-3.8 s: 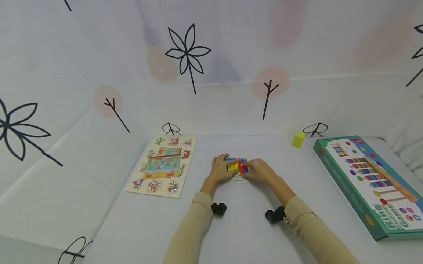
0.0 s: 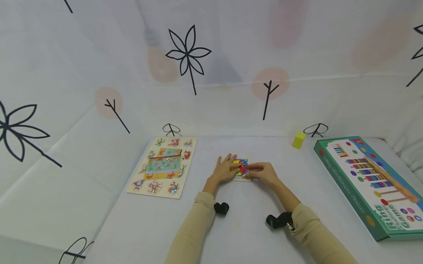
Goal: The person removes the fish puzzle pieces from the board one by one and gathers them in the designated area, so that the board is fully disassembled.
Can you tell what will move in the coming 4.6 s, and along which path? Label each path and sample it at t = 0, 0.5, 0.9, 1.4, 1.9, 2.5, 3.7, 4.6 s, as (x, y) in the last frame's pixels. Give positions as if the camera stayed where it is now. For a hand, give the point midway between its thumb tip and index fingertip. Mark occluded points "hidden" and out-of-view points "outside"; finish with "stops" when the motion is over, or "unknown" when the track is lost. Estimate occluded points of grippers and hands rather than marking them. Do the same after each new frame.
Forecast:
red and blue corner jigsaw piece: (245, 170) (245, 170) (246, 171) (265, 174) (285, 179) (286, 179) hidden (288, 180)
right hand: (253, 170) (252, 170) (253, 171) (272, 175) (292, 180) (294, 182) (271, 167) (249, 166)

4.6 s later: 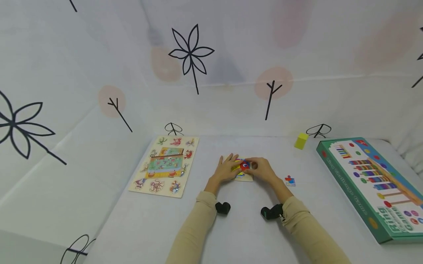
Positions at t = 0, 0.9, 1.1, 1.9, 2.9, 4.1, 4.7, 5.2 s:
red fish-eye jigsaw piece: (245, 166) (244, 164) (244, 165) (246, 167) (284, 165) (288, 170) stops
right hand: (251, 166) (254, 164) (255, 163) (254, 167) (294, 164) (298, 168) stops

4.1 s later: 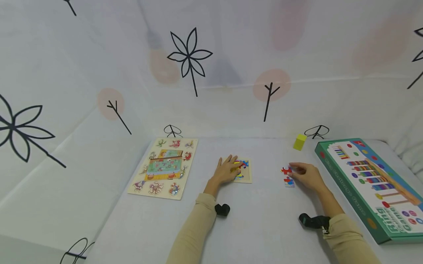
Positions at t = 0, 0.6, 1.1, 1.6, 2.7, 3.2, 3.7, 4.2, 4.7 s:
right hand: (296, 169) (297, 170) (298, 170) (297, 171) (255, 160) (252, 161) (251, 163) stops

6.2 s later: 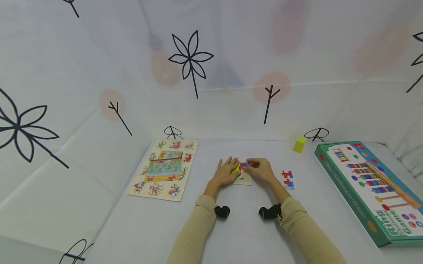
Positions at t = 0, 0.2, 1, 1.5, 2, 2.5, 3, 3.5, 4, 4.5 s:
mostly blue corner jigsaw piece: (245, 165) (253, 162) (287, 164) stops
right hand: (253, 164) (260, 162) (296, 163) (294, 165) (294, 165) (294, 165) (294, 164) (281, 159) (252, 161) (246, 163)

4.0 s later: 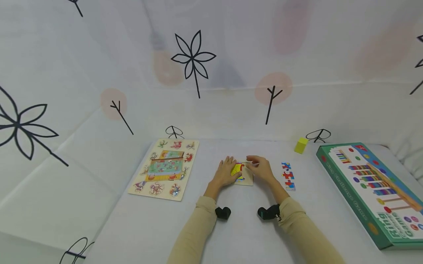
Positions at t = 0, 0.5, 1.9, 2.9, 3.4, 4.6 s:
right hand: (253, 161) (248, 164) stops

